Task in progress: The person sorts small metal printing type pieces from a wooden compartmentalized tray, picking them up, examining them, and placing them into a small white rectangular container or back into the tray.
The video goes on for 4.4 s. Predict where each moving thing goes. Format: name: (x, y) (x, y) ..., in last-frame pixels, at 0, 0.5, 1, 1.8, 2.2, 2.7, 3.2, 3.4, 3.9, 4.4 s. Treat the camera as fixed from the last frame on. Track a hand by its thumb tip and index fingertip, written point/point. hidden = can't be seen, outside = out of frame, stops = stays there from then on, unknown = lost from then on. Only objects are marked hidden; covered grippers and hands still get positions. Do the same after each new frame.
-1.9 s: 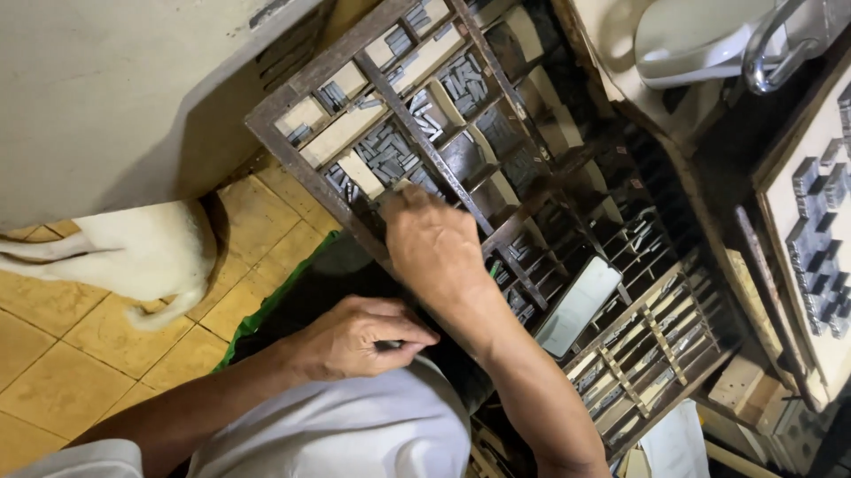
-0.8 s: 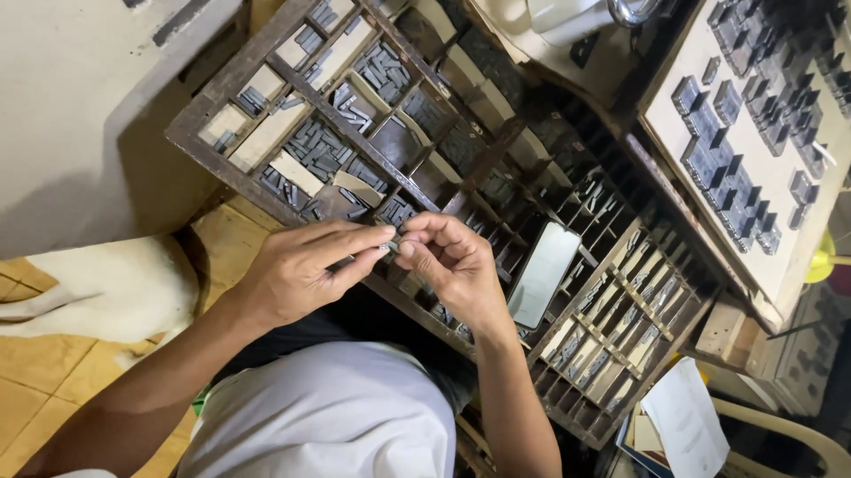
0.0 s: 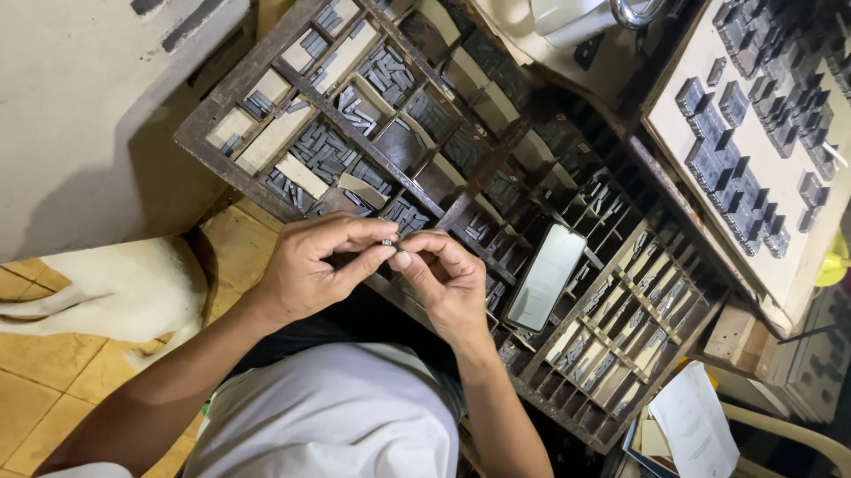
small bunch of metal type pieces: (388, 243) (395, 245) (402, 247) (409, 253) (416, 255) (419, 253) (420, 256) (422, 256) (428, 255) (422, 260)
left hand: (389, 249)/(396, 225) (395, 243)/(407, 232) (396, 245)/(410, 236) (401, 250)/(420, 242) (410, 252)/(427, 242) (409, 251)/(432, 234) (411, 253)/(432, 237) (411, 257)/(432, 238) stops
right hand: (399, 256)/(402, 246) (395, 254)/(403, 245) (399, 256)/(408, 246) (406, 263)/(416, 253) (414, 264)/(426, 252) (420, 262)/(426, 249) (424, 264)/(428, 254) (429, 266)/(430, 255) (437, 267)/(442, 257) (426, 267)/(429, 261)

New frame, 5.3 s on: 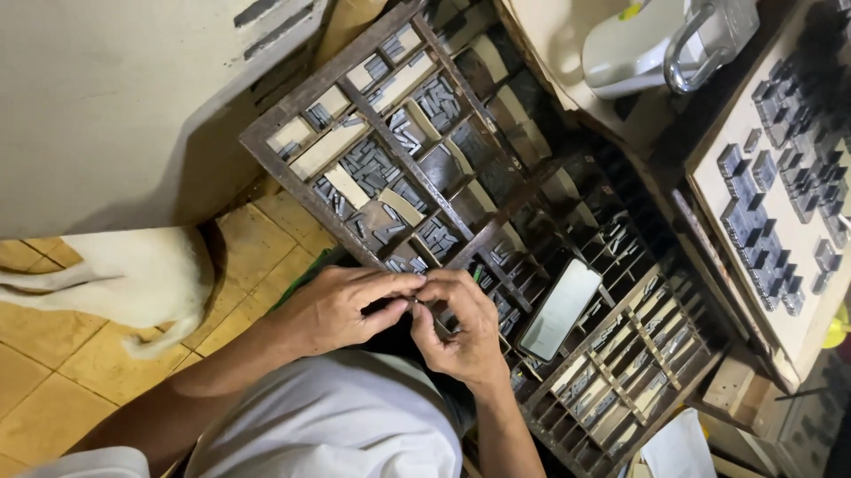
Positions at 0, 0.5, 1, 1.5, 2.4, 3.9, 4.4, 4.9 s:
small bunch of metal type pieces: (410, 300) (403, 292) (374, 277) (363, 270) (364, 269) (372, 274) (386, 270) (448, 288)
left hand: (405, 301)/(431, 277) (397, 291)/(423, 267) (367, 286)/(383, 263) (357, 276)/(370, 257) (356, 277)/(370, 253) (362, 281)/(374, 257) (382, 276)/(393, 252) (440, 285)/(462, 275)
right hand: (415, 302)/(415, 299) (412, 294)/(413, 291) (428, 252)/(424, 254) (402, 217)/(406, 209) (409, 210)/(408, 207) (402, 221)/(404, 221) (420, 236)/(418, 224) (452, 286)/(451, 277)

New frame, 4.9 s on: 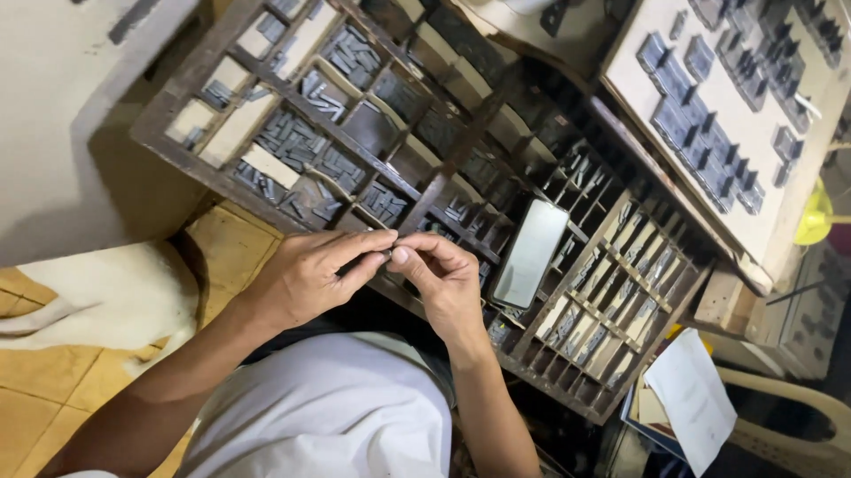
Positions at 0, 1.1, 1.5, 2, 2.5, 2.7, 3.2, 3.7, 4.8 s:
small bunch of metal type pieces: (388, 252) (481, 288) (475, 282) (475, 278) (476, 278) (477, 279) (475, 284) (486, 285) (559, 304)
left hand: (377, 251)/(396, 237) (480, 284)/(484, 251) (471, 295)/(478, 252) (473, 294)/(478, 254) (472, 294)/(477, 255) (475, 296)/(480, 257) (470, 299)/(479, 260) (481, 285)/(503, 264) (550, 306)/(577, 292)
right hand: (395, 250)/(394, 241) (465, 286)/(484, 259) (464, 291)/(476, 266) (464, 291)/(488, 260) (463, 293)/(478, 271) (469, 292)/(488, 264) (466, 296)/(481, 274) (486, 294)/(487, 285) (554, 317)/(550, 306)

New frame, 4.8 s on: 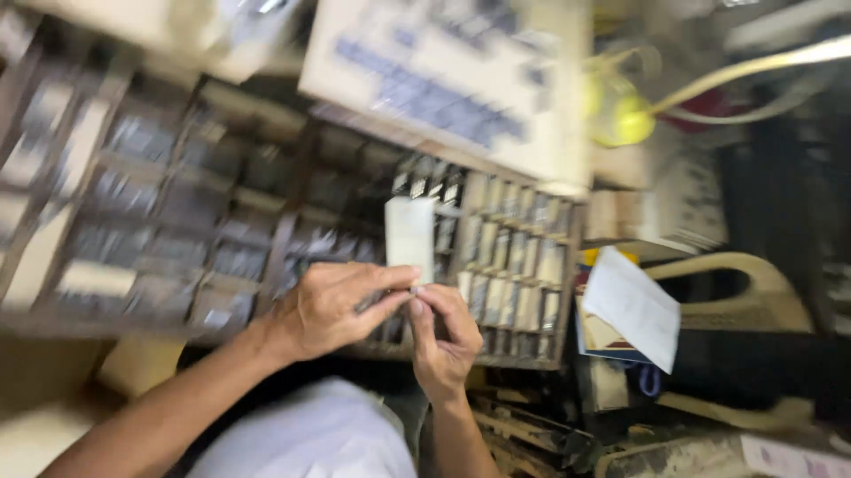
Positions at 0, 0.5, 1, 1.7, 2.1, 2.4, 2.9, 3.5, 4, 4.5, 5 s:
small bunch of metal type pieces: (415, 289) (553, 197) (542, 194) (539, 195) (507, 227) (505, 193) (502, 136) (499, 68) (475, 66) (447, 64) (437, 60)
left hand: (406, 295)/(415, 273) (553, 219)/(558, 165) (545, 214)/(547, 156) (543, 212)/(546, 164) (493, 250)/(525, 213) (420, 278)/(467, 257) (387, 280)/(437, 264) (312, 265)/(311, 213) (290, 266)/(289, 220) stops
right hand: (420, 302)/(414, 294) (538, 235)/(535, 213) (524, 232)/(521, 206) (524, 233)/(523, 206) (509, 258)/(501, 240) (438, 281)/(432, 273) (415, 285)/(410, 284) (509, 82)/(504, 82) (475, 81)/(477, 85) (446, 54)/(446, 65) (437, 60)/(438, 65)

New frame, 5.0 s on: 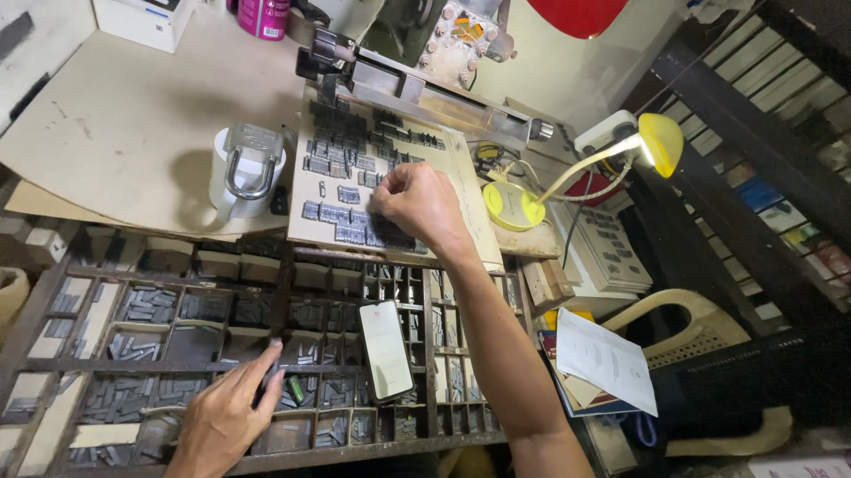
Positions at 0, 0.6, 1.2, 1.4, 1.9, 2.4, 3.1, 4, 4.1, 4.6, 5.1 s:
left hand: (279, 381)/(279, 344) (284, 373)/(288, 354) (345, 406)/(346, 386) (344, 403)/(347, 382) (342, 400)/(344, 381) (342, 402)/(343, 383) (343, 401)/(346, 385) (342, 416)/(348, 397) (342, 454)/(345, 428) outside outside
right hand: (374, 200)/(375, 203) (434, 366)/(434, 371) (404, 390)/(409, 371) (402, 370)/(398, 359) (393, 372)/(392, 334) (431, 393)/(426, 376) (371, 403)/(383, 368) (383, 399)/(397, 366) (388, 397)/(400, 366) (393, 392)/(400, 368) (364, 371)/(363, 360)

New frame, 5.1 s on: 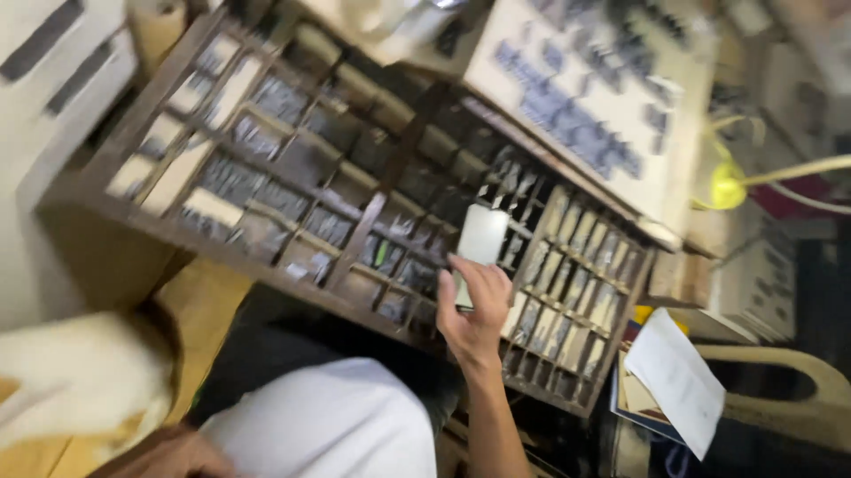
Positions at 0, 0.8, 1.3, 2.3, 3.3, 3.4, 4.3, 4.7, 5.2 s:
small metal type piece: hidden hidden (362, 230) (198, 250) hidden hidden hidden hidden hidden
small metal type piece: hidden hidden hidden hidden (198, 183) (231, 205) hidden hidden hidden
left hand: (247, 451)/(218, 450) (304, 349)/(310, 339) (329, 278)/(334, 263) (188, 267)/(194, 240) (142, 248)/(143, 230) (158, 243)/(161, 224) (356, 299)/(374, 283) (378, 296)/(395, 287) (380, 294)/(404, 278)
right hand: (451, 270)/(455, 258) (419, 151)/(417, 140) (374, 236)/(379, 222) (202, 196)/(205, 193) (208, 187)/(200, 186) (241, 209)/(234, 200) (362, 298)/(354, 296) (376, 299)/(384, 295) (385, 298)/(395, 292)

